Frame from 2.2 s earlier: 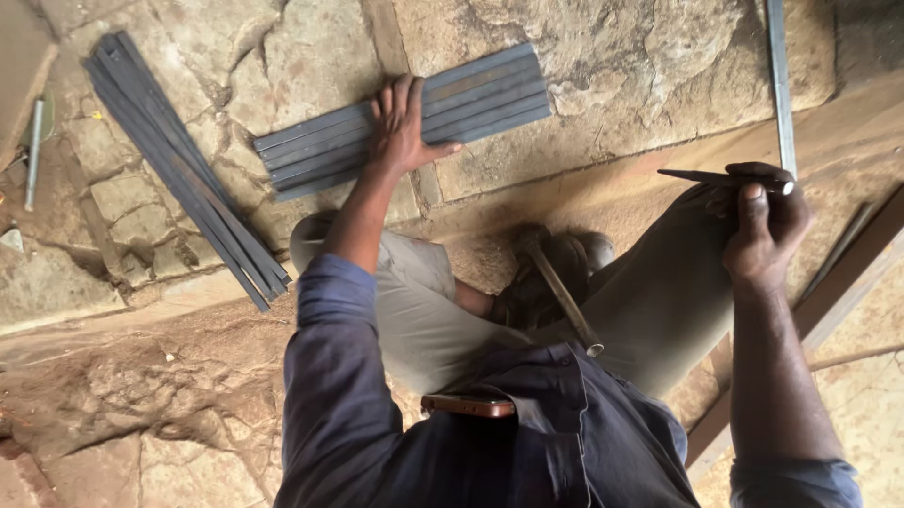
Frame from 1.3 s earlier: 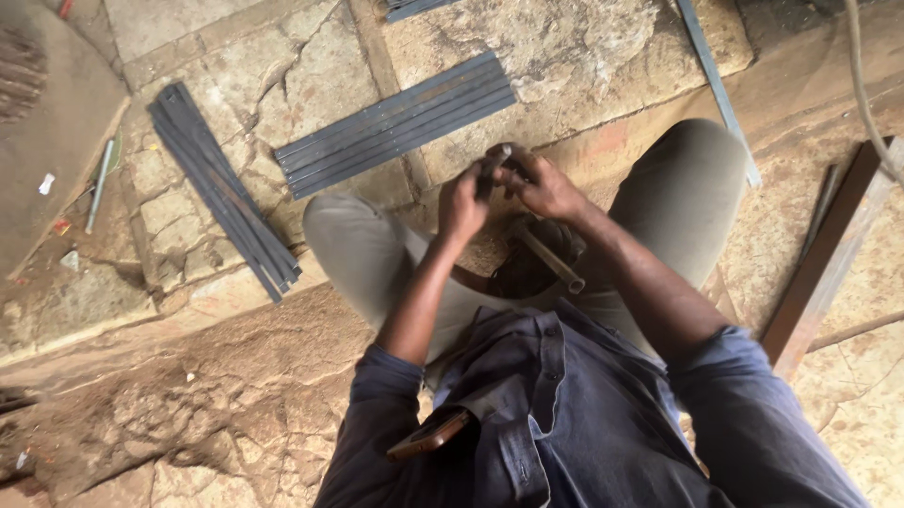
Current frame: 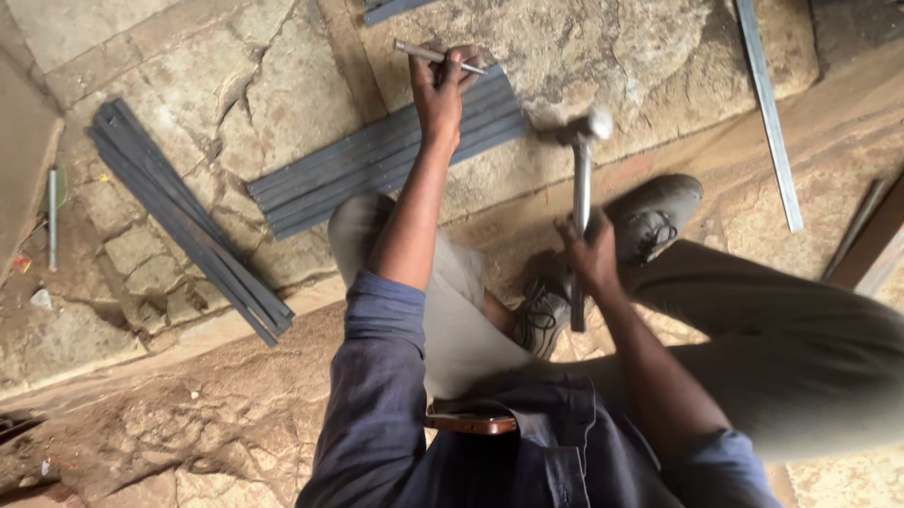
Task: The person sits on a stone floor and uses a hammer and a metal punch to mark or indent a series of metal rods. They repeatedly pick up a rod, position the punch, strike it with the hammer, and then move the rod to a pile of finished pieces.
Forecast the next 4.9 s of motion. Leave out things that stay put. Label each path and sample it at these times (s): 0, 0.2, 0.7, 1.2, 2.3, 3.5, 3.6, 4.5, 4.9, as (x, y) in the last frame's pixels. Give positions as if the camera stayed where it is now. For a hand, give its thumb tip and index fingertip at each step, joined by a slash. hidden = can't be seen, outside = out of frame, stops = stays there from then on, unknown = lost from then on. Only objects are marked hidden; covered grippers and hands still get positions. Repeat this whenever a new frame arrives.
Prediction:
pointed metal punch: (441, 58) (447, 57) (451, 56) (449, 55) (481, 49) (449, 55) (453, 56) (459, 60) (469, 57)
left hand: (454, 53)/(446, 47) (459, 57)/(450, 48) (464, 54)/(456, 47) (462, 53)/(455, 45) (495, 57)/(494, 44) (461, 48)/(457, 45) (468, 50)/(463, 47) (475, 57)/(469, 54) (487, 57)/(483, 51)
right hand: (557, 219)/(568, 215) (555, 227)/(569, 228) (560, 230)/(574, 230) (562, 229)/(576, 228) (594, 181)/(580, 210) (586, 191)/(590, 205) (583, 191)/(588, 205) (583, 189)/(591, 200) (585, 194)/(587, 210)

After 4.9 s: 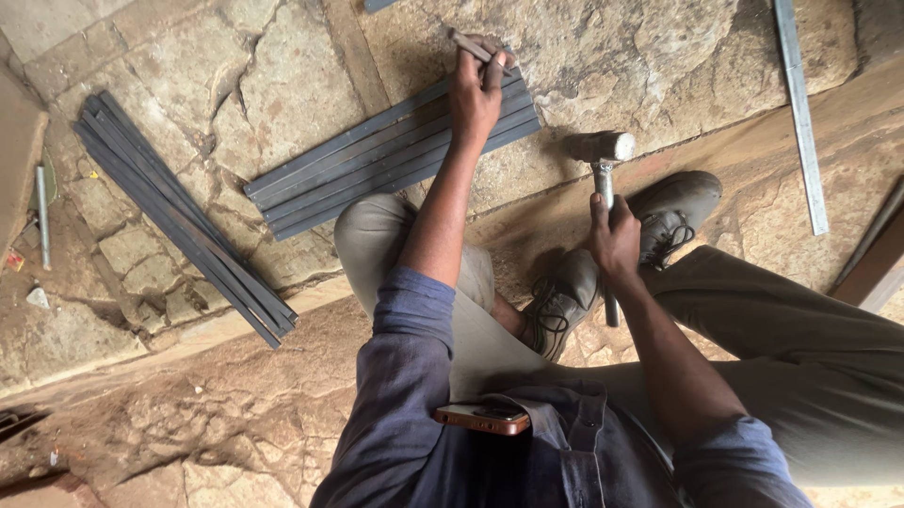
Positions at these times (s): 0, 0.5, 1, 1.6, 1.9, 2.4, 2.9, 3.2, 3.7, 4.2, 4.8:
pointed metal punch: (479, 52) (518, 68) (491, 61) (468, 67) (473, 67) (475, 67) (480, 65) (502, 56) (506, 66) (494, 65) (488, 62)
hammer with steel handle: (607, 206) (819, 127) (621, 163) (615, 195) (616, 195) (618, 196) (617, 196) (620, 191) (887, 19) (783, 123) (761, 156)
left hand: (498, 53)/(494, 46) (524, 62)/(526, 61) (506, 55)/(505, 56) (483, 61)/(477, 58) (486, 61)/(482, 59) (490, 61)/(486, 60) (497, 64)/(491, 59) (518, 65)/(514, 58) (520, 77)/(518, 74) (513, 69)/(507, 62) (508, 66)/(503, 57)
right hand: (598, 196)/(598, 212) (856, 145)/(783, 108) (592, 171)/(609, 180) (600, 181)/(605, 207) (600, 181)/(602, 209) (601, 181)/(602, 208) (601, 183)/(602, 207) (617, 178)/(609, 205) outside/(821, 49) (810, 155)/(716, 148) (773, 185)/(702, 179)

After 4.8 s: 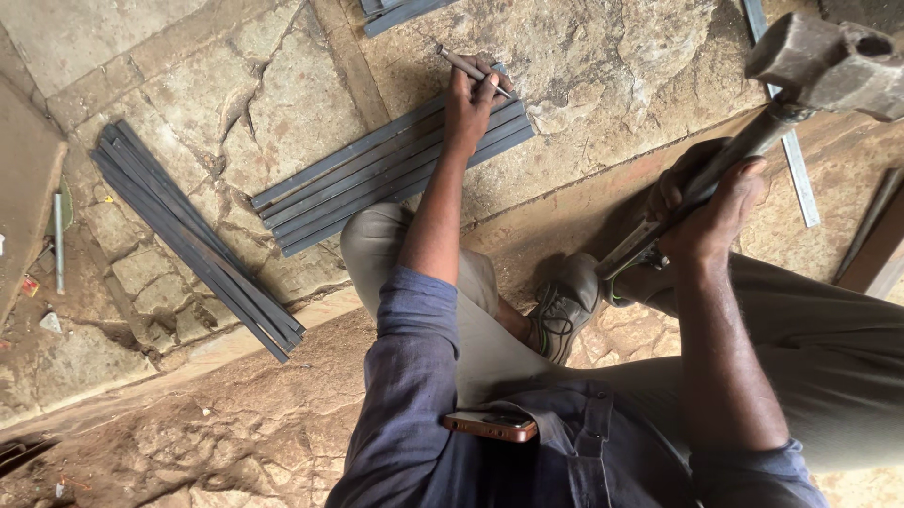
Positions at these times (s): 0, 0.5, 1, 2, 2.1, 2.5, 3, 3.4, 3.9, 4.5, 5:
pointed metal punch: (475, 73) (509, 84) (524, 103) (467, 91) (469, 90) (470, 93) (475, 91) (499, 89) (513, 97) (474, 108) (475, 110)
hammer with steel handle: (742, 150) (830, 144) (609, 130) (591, 197) (591, 196) (592, 196) (591, 197) (642, 158) (599, 144) (595, 200) (593, 200)
left hand: (494, 77)/(488, 69) (515, 83)/(514, 87) (513, 92)/(524, 78) (485, 86)/(480, 83) (486, 86)/(480, 83) (489, 89)/(485, 86) (495, 91)/(493, 87) (515, 96)/(512, 94) (523, 108)/(515, 111) (488, 102)/(484, 99) (492, 106)/(489, 102)
right hand: (755, 176)/(687, 175) (902, 135)/(832, 136) (573, 146)/(593, 148) (567, 198)/(579, 211) (566, 198)/(577, 209) (566, 199)/(577, 209) (567, 200)/(578, 210) (642, 173)/(650, 162) (577, 165)/(600, 163) (575, 196)/(583, 221) (571, 197)/(586, 225)

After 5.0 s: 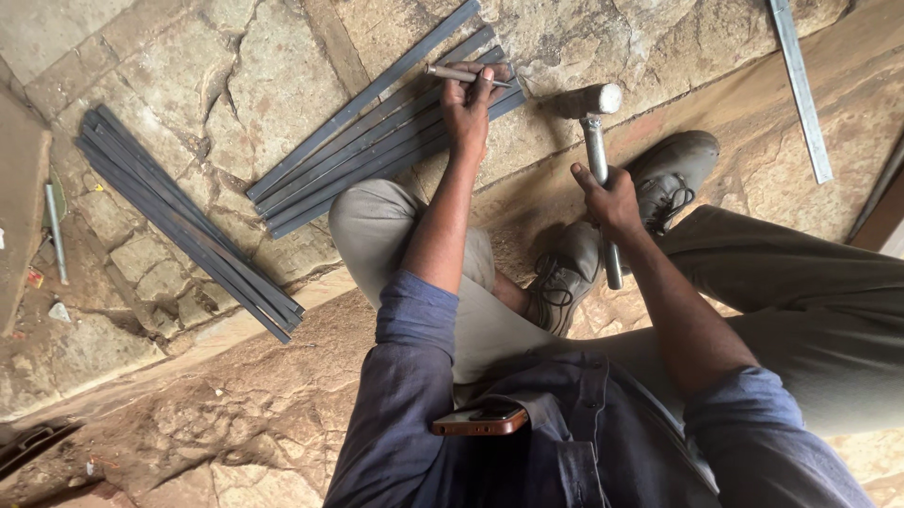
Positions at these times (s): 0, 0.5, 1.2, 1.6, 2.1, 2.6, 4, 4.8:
pointed metal punch: (468, 78) (468, 76) (487, 65) (512, 75) (471, 77) (466, 82) (469, 83) (521, 86)
hammer with steel handle: (599, 168) (599, 168) (601, 165) (825, 130) (602, 146) (603, 161) (606, 161) (815, 101)
left hand: (486, 72)/(483, 68) (487, 70)/(483, 66) (506, 70)/(503, 67) (525, 74)/(519, 75) (488, 69)/(486, 65) (484, 77)/(479, 77) (489, 77)/(484, 76) (533, 84)/(531, 79)
right hand: (574, 166)/(591, 195) (575, 166)/(589, 193) (588, 157)/(588, 184) (840, 112)/(737, 123) (575, 153)/(588, 175) (578, 160)/(590, 182) (578, 161)/(590, 183) (796, 79)/(717, 95)

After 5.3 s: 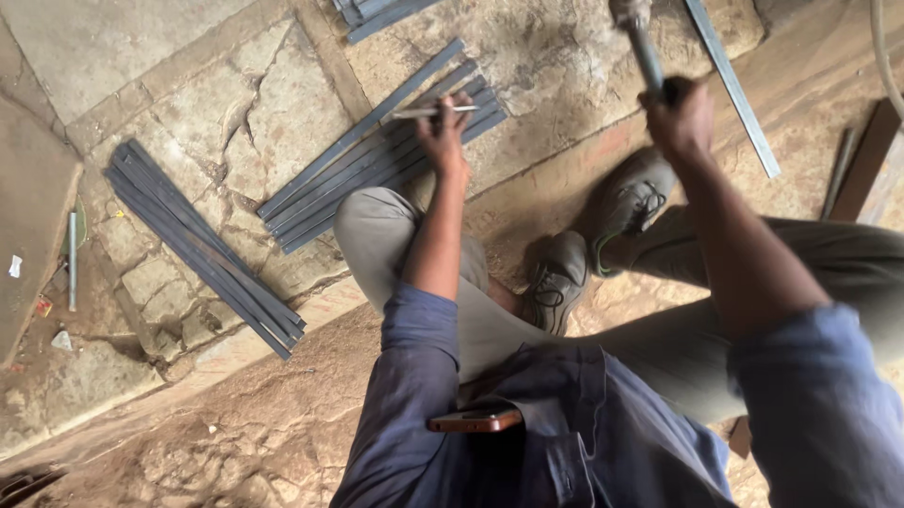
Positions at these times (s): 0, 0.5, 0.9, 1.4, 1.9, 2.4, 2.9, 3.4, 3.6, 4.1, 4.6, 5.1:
pointed metal punch: (435, 111) (430, 134) (457, 73) outside outside (672, 14) outside hidden hidden hidden outside hidden
hammer with steel handle: (651, 73) (619, 39) (645, 60) stops
bunch of flat blue-grey metal strips: (381, 155) (381, 155) (381, 155) (381, 155) (381, 155) (381, 155) (381, 155) (322, 194) (321, 196) (338, 193) (350, 185) (350, 224)
left hand: (447, 103)/(446, 102) (443, 125)/(442, 125) (462, 65)/(469, 63) (439, 20)/outside (366, 203)/(361, 193) (377, 220)/(367, 204) (334, 249)/(285, 196) (333, 260)/(287, 211) (360, 272)/(306, 234) (409, 273)/(341, 257) (392, 275)/(362, 266) (424, 299)/(417, 299)
right hand: (645, 96)/(649, 97) (636, 67)/(638, 36) (485, 91)/(473, 90) (596, 21)/(586, 20) (603, 3)/(606, 10) (696, 15)/(685, 21) (678, 15)/outside (672, 21)/(694, 8) (672, 14)/outside outside outside (368, 132)/(395, 98)

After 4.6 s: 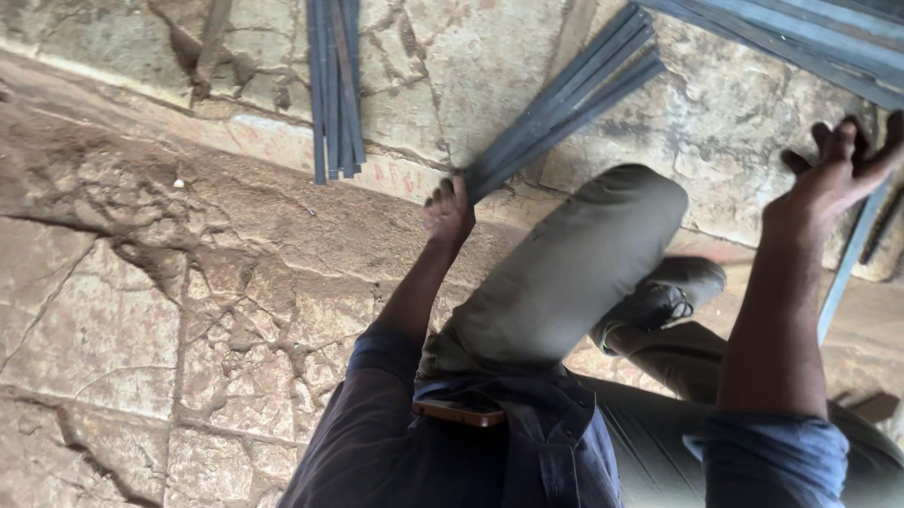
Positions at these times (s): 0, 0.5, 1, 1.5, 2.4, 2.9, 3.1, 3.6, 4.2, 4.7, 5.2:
pointed metal punch: (862, 138) hidden hidden hidden outside (869, 211) (822, 219) (827, 235) (826, 243) (841, 244) (834, 250)
bunch of flat blue-grey metal strips: (557, 110) (513, 138) (542, 164) (726, 87) (864, 15) hidden hidden hidden hidden hidden hidden
bunch of flat dark grey metal strips: (333, 49) (333, 49) (333, 49) (333, 49) (333, 49) (333, 49) (333, 49) (334, 42) (349, 34) (346, 42) (341, 50)
left hand: (466, 205)/(453, 174) (478, 248)/(468, 242) (483, 260)/(476, 243) (601, 96)/(597, 60) (715, 50)/outside (377, 123)/(326, 103) (321, 110)/(285, 116) (363, 121)/(344, 133) (377, 120)/(330, 109) (355, 114)/(333, 122) (343, 125)/(333, 135)
right hand: (850, 134)/(903, 123) (592, 85)/(632, 83) (568, 105)/(566, 120) (798, 77)/(780, 76) outside/(903, 156) (846, 221)/(838, 187) (803, 229)/(793, 207) (822, 236)/(810, 216) (818, 242)/(812, 219) (834, 241)/(824, 219) (826, 244)/(820, 223)

